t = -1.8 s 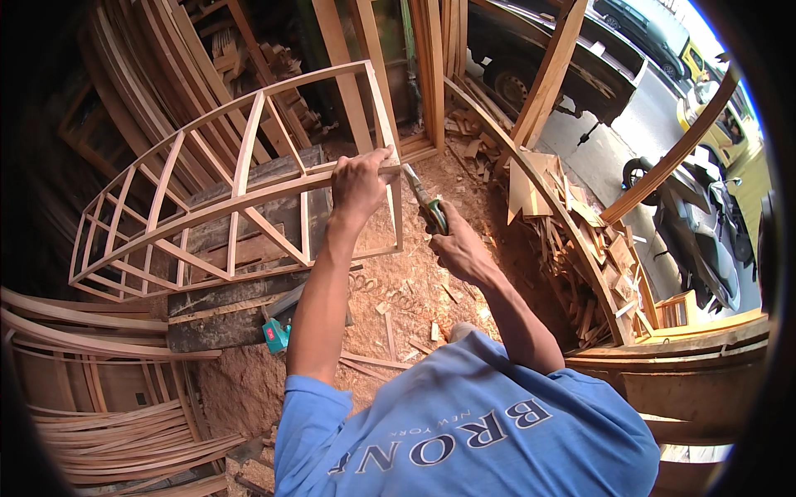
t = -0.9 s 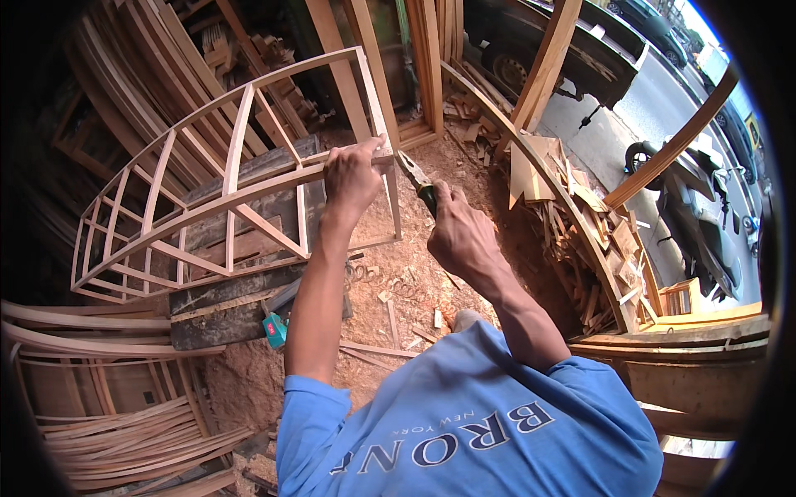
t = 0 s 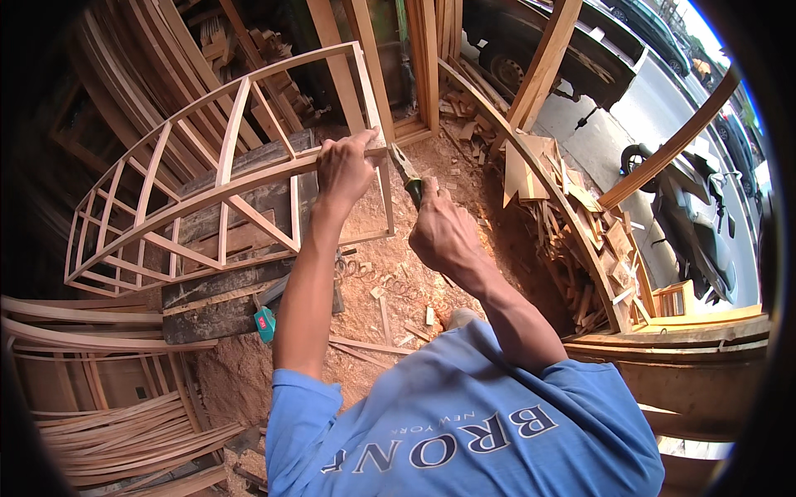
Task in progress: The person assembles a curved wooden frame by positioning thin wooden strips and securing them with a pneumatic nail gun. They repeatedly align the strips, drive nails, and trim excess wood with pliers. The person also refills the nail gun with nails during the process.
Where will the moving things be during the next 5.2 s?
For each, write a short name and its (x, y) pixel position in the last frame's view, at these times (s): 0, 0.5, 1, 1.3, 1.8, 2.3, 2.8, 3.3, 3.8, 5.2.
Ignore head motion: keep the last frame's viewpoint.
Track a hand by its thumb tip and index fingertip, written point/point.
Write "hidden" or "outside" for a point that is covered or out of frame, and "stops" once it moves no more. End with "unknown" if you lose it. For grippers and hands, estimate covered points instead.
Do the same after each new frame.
green-handled pliers: (410, 179) (412, 178) (416, 188) (411, 174) (408, 175) (414, 188) (417, 190) (418, 179) (412, 188) (396, 188)
right hand: (430, 215)/(431, 185) (429, 210)/(431, 180) (424, 218)/(418, 193) (435, 208)/(431, 186) (427, 204)/(429, 186) (419, 218)/(413, 198) (422, 219)/(409, 188) (431, 216)/(424, 177) (414, 221)/(407, 207) (402, 207)/(405, 199)

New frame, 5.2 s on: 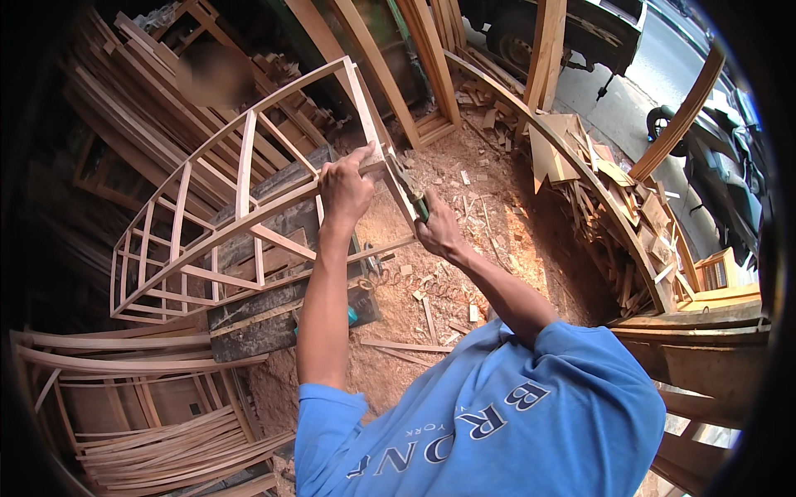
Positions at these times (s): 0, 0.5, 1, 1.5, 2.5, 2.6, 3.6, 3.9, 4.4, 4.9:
green-handled pliers: (412, 195) (420, 194) (430, 192) (423, 189) (416, 193) (412, 194) (422, 215) (424, 212) stops
left hand: (381, 170)/(374, 143) (371, 171)/(375, 143) (383, 168)/(375, 143) (365, 169)/(377, 142) (372, 176)/(375, 146) (369, 176)/(374, 146) (377, 176)/(387, 141) (383, 177)/(389, 161) stops
right hand: (420, 213)/(422, 205) (436, 229)/(436, 216) (441, 225)/(437, 225) (440, 221)/(431, 203) (442, 232)/(439, 208) (435, 234)/(434, 212) (420, 248)/(416, 230) (426, 244)/(422, 229) (436, 239)/(437, 199) (437, 240)/(436, 208)

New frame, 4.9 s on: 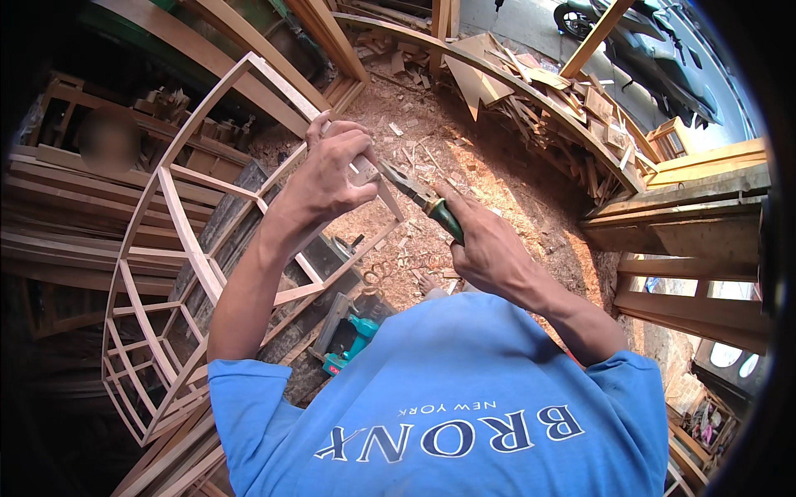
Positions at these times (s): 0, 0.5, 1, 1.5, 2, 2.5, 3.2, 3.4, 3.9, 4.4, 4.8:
green-handled pliers: (430, 203) (427, 208) (429, 205) (431, 204) (427, 208) (462, 201) (493, 258) (504, 249) (480, 255) (447, 409) (490, 484)
curved wooden lattice frame: (211, 276) (211, 279) (212, 277) (211, 276) (211, 276) (212, 280) (220, 302) (232, 284) (203, 314) stops
left hand: (372, 187)/(366, 164) (372, 186)/(365, 163) (373, 187)/(366, 164) (372, 187)/(366, 163) (373, 188)/(366, 165) (375, 187)/(372, 170) (372, 179)/(376, 180) (427, 163)/(430, 174) (475, 290)/(474, 296) (443, 402)/(442, 398) (494, 473)/(494, 486)
right hand: (463, 236)/(443, 199) (455, 248)/(440, 219) (459, 240)/(436, 205) (456, 236)/(441, 208) (451, 246)/(436, 224) (468, 238)/(456, 204) (498, 275)/(498, 272) (513, 264)/(505, 245) (495, 264)/(479, 248) (481, 388)/(453, 394) (465, 338)/(448, 333)

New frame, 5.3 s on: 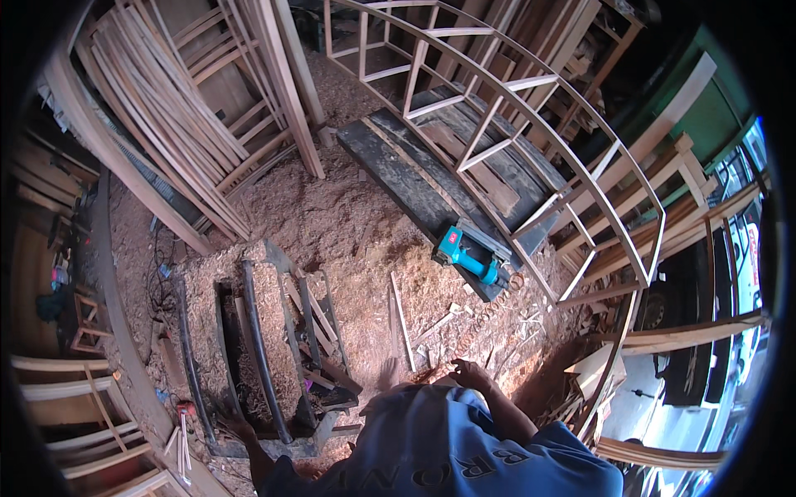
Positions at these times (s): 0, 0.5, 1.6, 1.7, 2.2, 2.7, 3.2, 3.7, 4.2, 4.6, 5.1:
curved wooden lattice frame: (504, 130) (504, 130) (504, 130) (504, 130) (504, 130) (462, 112) (468, 112) (470, 99) (473, 84) (469, 74) (470, 104)
left hand: (230, 408)/(218, 408) (252, 368)/(245, 360) (353, 143)/(350, 141) (348, 122)/(345, 120) (379, 117)/(380, 121) (367, 107)/(371, 113) (365, 110)/(365, 112) (360, 99)/(360, 101) (364, 85)/(363, 90) (364, 81)/(365, 84) (402, 85)/(403, 88)
right hand: (447, 375)/(451, 362) (463, 350)/(462, 342) (477, 203)/(478, 195) (471, 186)/(474, 179) (464, 161)/(469, 169) (447, 187)/(453, 195) (469, 187)/(473, 190) (476, 186)/(474, 192) (501, 157)/(503, 163) (528, 125)/(536, 132) (554, 101)/(557, 106)

